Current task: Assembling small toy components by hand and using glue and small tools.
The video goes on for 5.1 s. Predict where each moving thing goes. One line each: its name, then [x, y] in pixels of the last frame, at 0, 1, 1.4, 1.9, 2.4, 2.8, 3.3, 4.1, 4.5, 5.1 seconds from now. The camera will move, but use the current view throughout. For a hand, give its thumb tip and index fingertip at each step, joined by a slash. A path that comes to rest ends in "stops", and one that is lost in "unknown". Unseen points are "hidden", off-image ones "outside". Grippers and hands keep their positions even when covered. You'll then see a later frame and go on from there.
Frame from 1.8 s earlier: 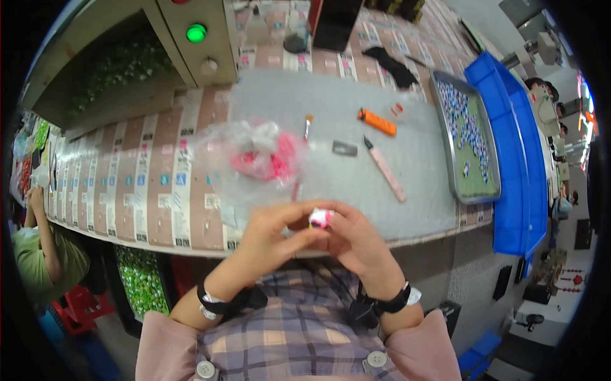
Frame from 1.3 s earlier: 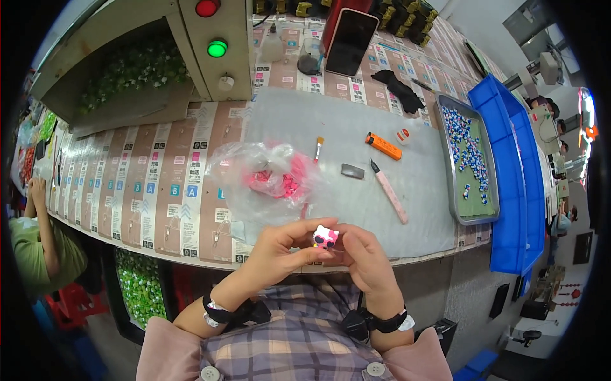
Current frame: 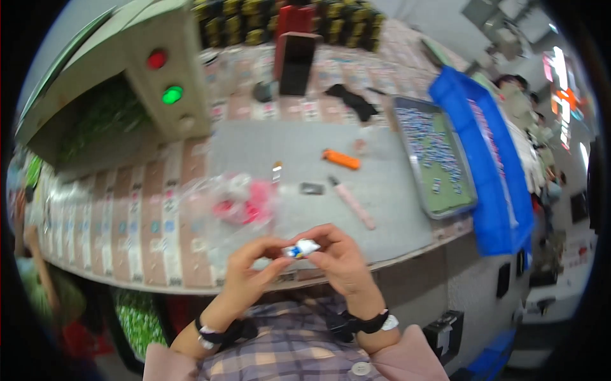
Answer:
white, pink and blue toy figure: [302, 250] [551, 233] hidden hidden hidden hidden hidden hidden hidden hidden
clear plastic bag of pink parts: [236, 203] [236, 203] [236, 203] [236, 203] [223, 206] [240, 197] [221, 210] [223, 222] [225, 220] [221, 237]
left hand: [279, 260]/[277, 245] [139, 196]/[144, 197] [162, 198]/[158, 186] [166, 208]/[165, 213] [178, 220]/[183, 219] [235, 221]/[226, 168] [211, 144]/[226, 181] [202, 202]/[206, 174] [187, 212]/[190, 202] [201, 216]/[208, 215]
right hand: [305, 251]/[300, 232] [555, 241]/[558, 233] [504, 207]/[504, 202] [507, 193]/[506, 186] [277, 211]/[285, 169] [251, 178]/[238, 151] [237, 158]/[228, 145] [219, 195]/[210, 187] [246, 188]/[255, 188] [204, 205]/[204, 203]

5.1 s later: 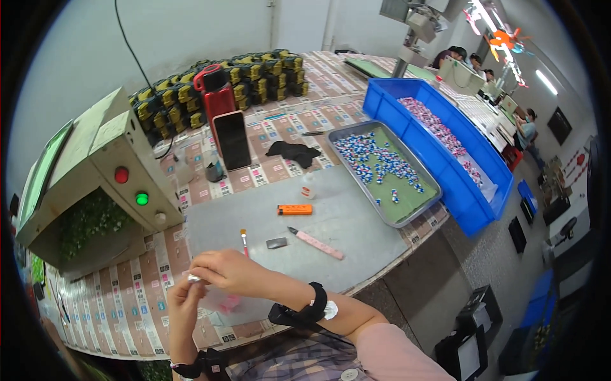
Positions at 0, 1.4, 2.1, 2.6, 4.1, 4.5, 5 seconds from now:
clear plastic bag of pink parts: [220, 297] [217, 293] [400, 195] [385, 202] stops
small red and grey block: [277, 243] [277, 243] [159, 279] [176, 291] [265, 247] stops
left hand: [199, 284]/[205, 282] [189, 287]/[187, 282] [164, 278]/[164, 270] [170, 291]/[174, 284] [128, 192]/[130, 191] [140, 171]/[137, 165] [129, 173]/[128, 168]
right hand: [198, 275]/[198, 274] [213, 274]/[210, 271] [407, 185]/[411, 176] [305, 321]/[296, 316] [303, 287]/[299, 269] [306, 300]/[300, 288] [301, 303]/[294, 294]

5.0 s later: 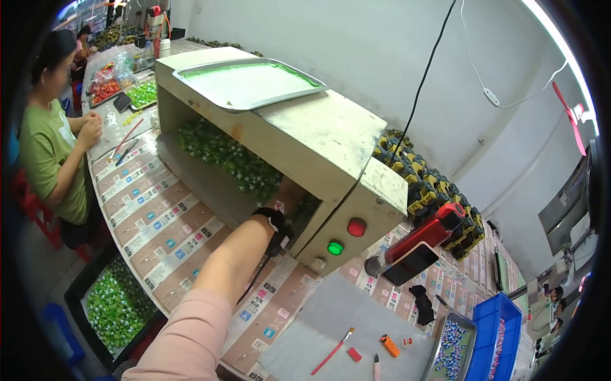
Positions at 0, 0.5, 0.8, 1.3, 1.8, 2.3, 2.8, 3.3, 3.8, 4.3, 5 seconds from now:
green and white toy figure: hidden [272, 229] [319, 342] [310, 378] outside outside outside outside stops
left hand: [308, 172]/[310, 167] [269, 216]/[276, 218] [314, 336]/[326, 335] outside/[320, 371] outside/[317, 377] outside/[319, 373] outside/[316, 380] outside outside/[309, 380] outside/[318, 378] outside/[322, 380]
right hand: outside outside outside/[341, 374] outside/[318, 375] outside/[321, 376] outside/[321, 378] outside/[322, 380] outside/[321, 377] outside/[319, 378] outside outside

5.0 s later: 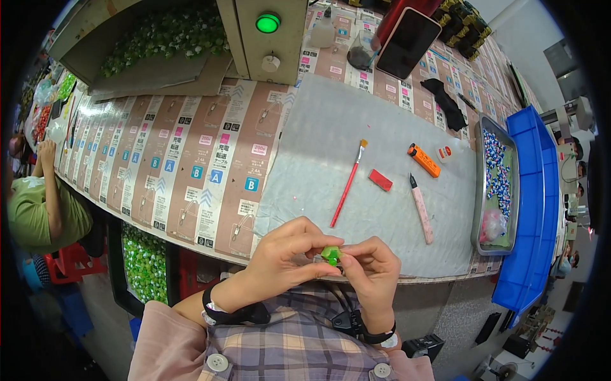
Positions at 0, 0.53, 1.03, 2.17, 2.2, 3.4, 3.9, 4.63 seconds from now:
green and white toy figure: [330, 255] [330, 256] [325, 244] [322, 237] [321, 238] [325, 248] [342, 262] [356, 273]
needle-tip glue bottle with red label: [449, 149] [449, 149] [449, 149] [467, 171] [466, 181] [429, 273] [398, 250] [393, 257]
left hand: [334, 272]/[341, 240] [334, 273]/[341, 246] [325, 242]/[339, 235] [321, 251]/[335, 240] [321, 251]/[334, 241] [328, 259]/[334, 246] [341, 271]/[358, 248] [349, 282]/[347, 276]
right hand: [341, 258]/[343, 252] [340, 259]/[342, 255] [329, 255]/[336, 248] [457, 169]/[460, 157] [456, 180]/[459, 167] [441, 292]/[429, 254] [427, 260]/[399, 228] [409, 281]/[399, 236]

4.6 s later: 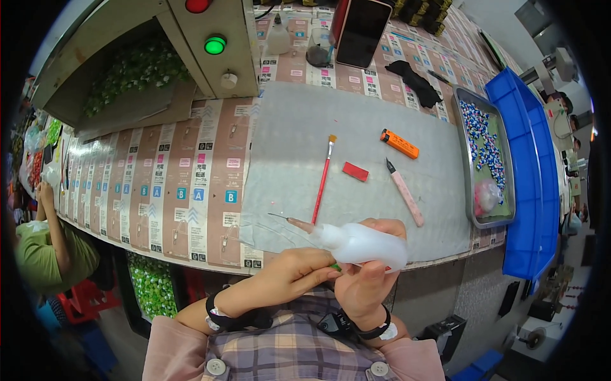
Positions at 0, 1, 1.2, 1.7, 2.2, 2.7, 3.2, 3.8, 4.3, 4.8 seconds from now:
green and white toy figure: [336, 267] [314, 263] [317, 262] [316, 256] [315, 258] [317, 258] [310, 251] [296, 248] [309, 251] [315, 269]
needle-tip glue bottle with red label: [363, 246] [414, 267] [414, 266] [404, 286] [391, 287] [388, 284] [465, 240] [418, 116] [408, 120] [408, 120]
left hand: [335, 277]/[335, 271] [309, 271]/[319, 254] [310, 275]/[321, 263] [310, 268]/[315, 254] [312, 268]/[320, 249] [313, 268]/[323, 250] [306, 263]/[315, 239] [293, 260]/[304, 236] [307, 262]/[318, 242] [308, 276]/[321, 257]
right hand: [379, 269]/[373, 223] [435, 287]/[423, 248] [433, 283]/[423, 248] [418, 312]/[417, 265] [398, 319]/[409, 268] [397, 311]/[405, 268] [467, 252]/[467, 220] [414, 116]/[423, 108] [367, 233]/[372, 210] [319, 273]/[316, 250]

